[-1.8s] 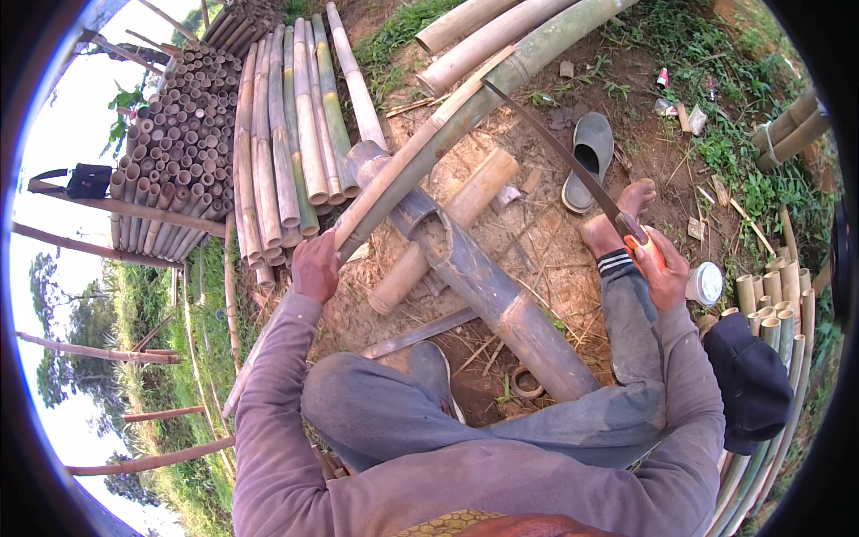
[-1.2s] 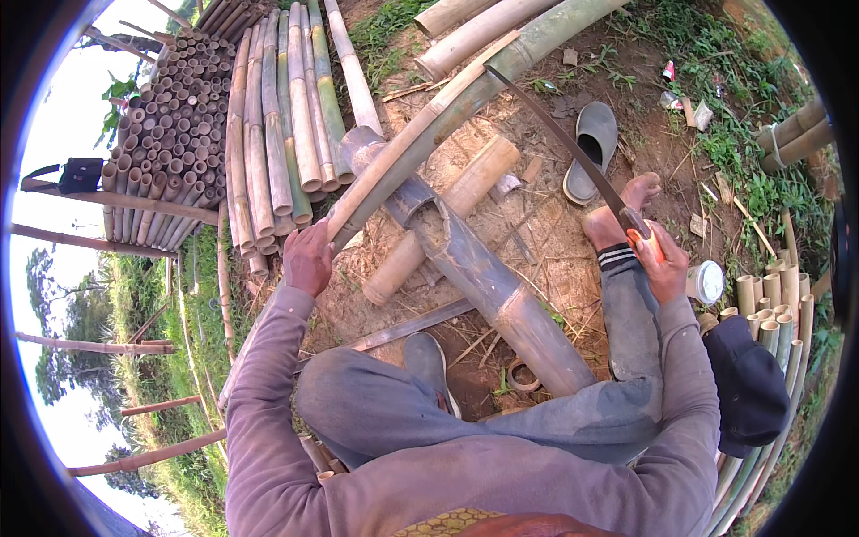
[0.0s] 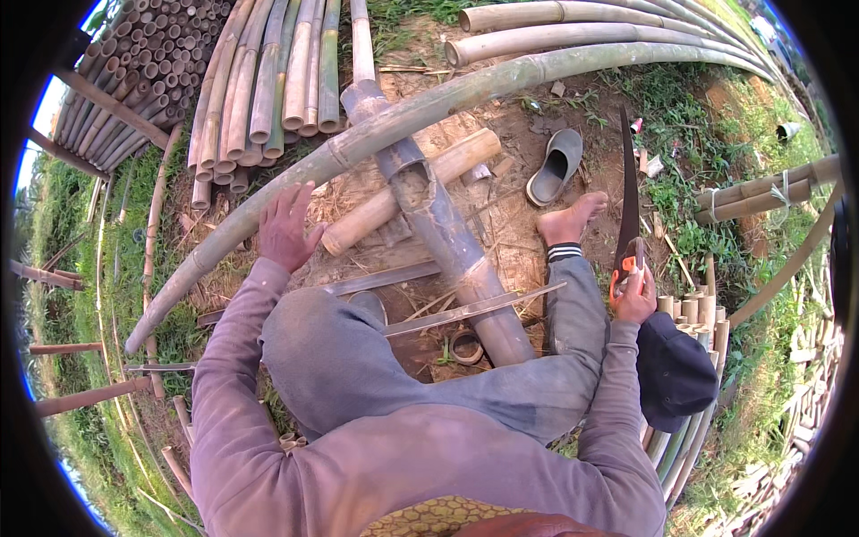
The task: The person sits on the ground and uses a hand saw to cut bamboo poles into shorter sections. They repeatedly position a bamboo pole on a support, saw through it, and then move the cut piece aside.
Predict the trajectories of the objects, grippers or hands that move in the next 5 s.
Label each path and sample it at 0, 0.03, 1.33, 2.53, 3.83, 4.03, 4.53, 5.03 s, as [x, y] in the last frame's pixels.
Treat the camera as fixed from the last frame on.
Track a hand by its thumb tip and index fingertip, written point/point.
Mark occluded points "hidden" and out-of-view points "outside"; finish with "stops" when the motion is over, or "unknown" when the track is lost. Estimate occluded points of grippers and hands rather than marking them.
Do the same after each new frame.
hand saw with orange handle: [628, 228] [627, 225] [428, 166] [510, 153] [492, 169] stops
long green bamboo pole: [403, 121] [397, 120] [352, 139] [379, 125] [393, 144] [392, 140] [394, 142] [397, 146]
small flat wood piece: [395, 232] [395, 232] [395, 232] [395, 232] [406, 233] [405, 228] [392, 205] hidden
left hand: [321, 225]/[310, 183] [323, 211]/[311, 165] [228, 253]/[212, 221] [292, 208]/[280, 167] [293, 228]/[288, 187] [291, 226]/[286, 185] [292, 228]/[287, 186] [294, 235]/[292, 194]
right hand: [633, 270]/[641, 263] [633, 269]/[640, 263] [475, 248]/[503, 198] [501, 199]/[504, 177] [405, 235]/[405, 236] [404, 229]/[403, 230] [389, 208]/[392, 206] [452, 211]/[470, 190]

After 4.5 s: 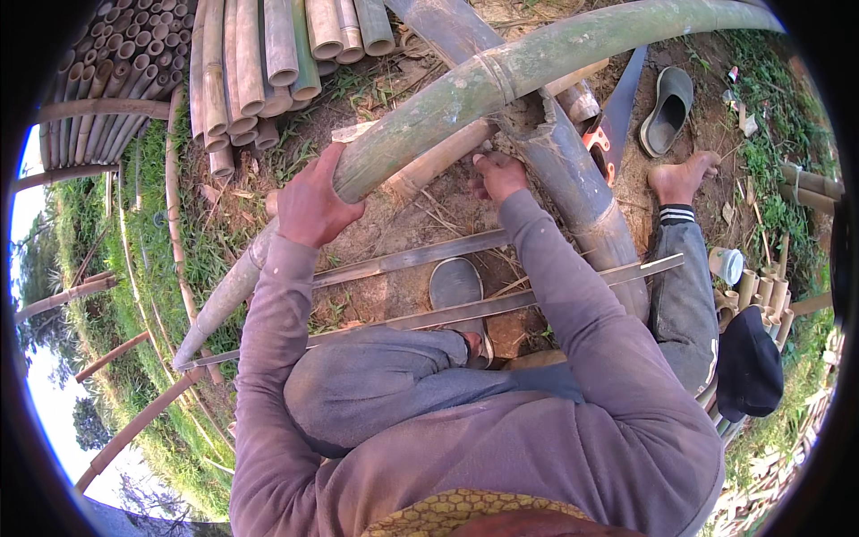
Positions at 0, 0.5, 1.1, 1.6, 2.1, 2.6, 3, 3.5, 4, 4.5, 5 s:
hand saw with orange handle: [613, 118] [613, 118] [618, 104] [706, 177] [622, 216] [528, 218] [523, 216] [504, 151] [509, 164] [491, 158] [475, 115]
long green bamboo pole: [494, 77] [499, 82] [493, 80] [494, 96] [511, 74] [507, 75] [504, 75] [511, 80] [512, 77] [507, 67] [515, 66]
left hand: [358, 200]/[342, 144] [362, 209]/[351, 153] [384, 193]/[359, 141] [412, 179]/[381, 130] [437, 92]/[414, 98] [441, 96]/[404, 106] [447, 95]/[402, 103] [451, 99]/[411, 107] [454, 111]/[409, 95] [410, 144]/[398, 104] [414, 145]/[403, 96]
right hand: [479, 156]/[479, 150] [570, 171]/[590, 144] [599, 158]/[606, 147] [692, 206]/[692, 204] [615, 317]/[636, 293] [561, 311]/[587, 268] [563, 310]/[585, 268] [548, 237]/[559, 197] [546, 246]/[560, 206] [545, 248]/[557, 200] [528, 193]/[536, 150]

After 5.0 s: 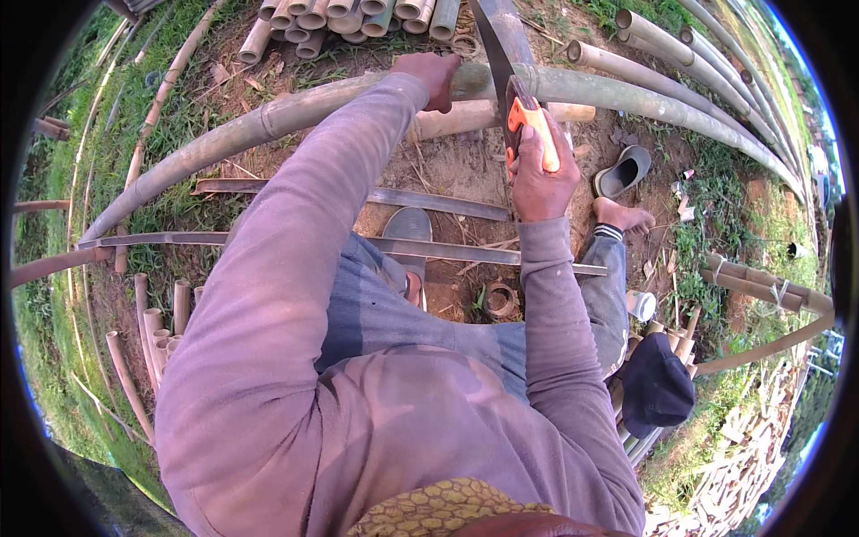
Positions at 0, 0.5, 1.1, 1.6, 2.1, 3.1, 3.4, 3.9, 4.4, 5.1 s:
hand saw with orange handle: [509, 87] [509, 88] [520, 99] [515, 125] [507, 88] [507, 77] [515, 216] [513, 191] [519, 159] [518, 216]
long green bamboo pole: [534, 82] [536, 81] [553, 86] [530, 75] [535, 78] [534, 79] [522, 77] [530, 79] [534, 84] [525, 77]
right hand: [527, 141]/[538, 123] [525, 148]/[539, 129] [551, 142]/[556, 125] [535, 189]/[544, 169] [530, 149]/[541, 130] [525, 147]/[537, 129] [525, 281]/[543, 250] [522, 259]/[541, 234] [523, 220]/[538, 197] [527, 275]/[543, 244]

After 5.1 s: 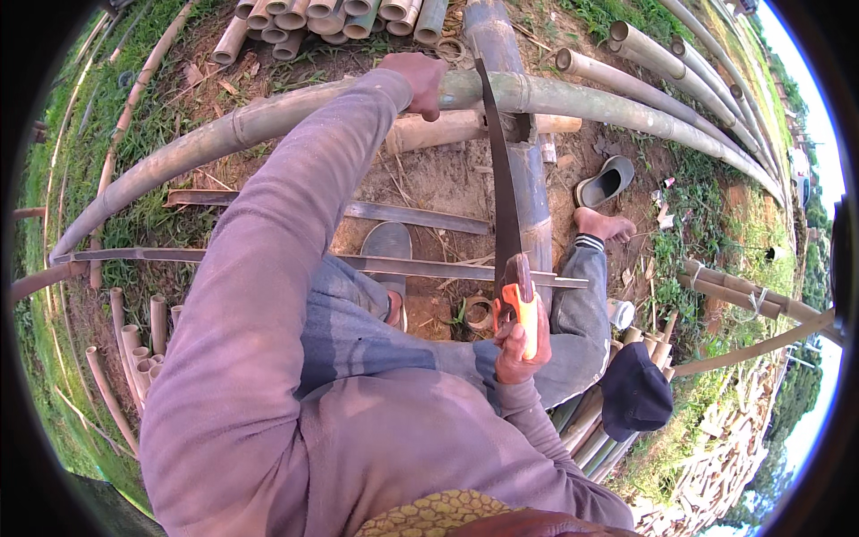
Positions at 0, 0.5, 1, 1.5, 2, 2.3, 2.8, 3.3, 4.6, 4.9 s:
hand saw with orange handle: [509, 242] [502, 233] [504, 136] [507, 129] [520, 158] [504, 118] [515, 179] [516, 218] [498, 72] [514, 232]
long green bamboo pole: [521, 93] [518, 92] [528, 93] [526, 93] [524, 92] [522, 90] [522, 92] [521, 92] [550, 96] [522, 90]
left hand: [424, 115]/[430, 78] [422, 118]/[428, 81] [426, 111]/[436, 72] [432, 109]/[440, 64] [413, 98]/[425, 72] [417, 96]/[428, 71] [416, 94]/[429, 71] [414, 101]/[424, 72] [422, 97]/[435, 72] [414, 99]/[429, 72]
right hand: [517, 303]/[532, 269] [513, 300]/[528, 266] [506, 212]/[531, 182] [524, 190]/[534, 185] [534, 226]/[544, 218] [532, 182]/[537, 179] [532, 244]/[536, 236] [523, 282]/[530, 269] [514, 113]/[523, 116] [526, 300]/[532, 293]

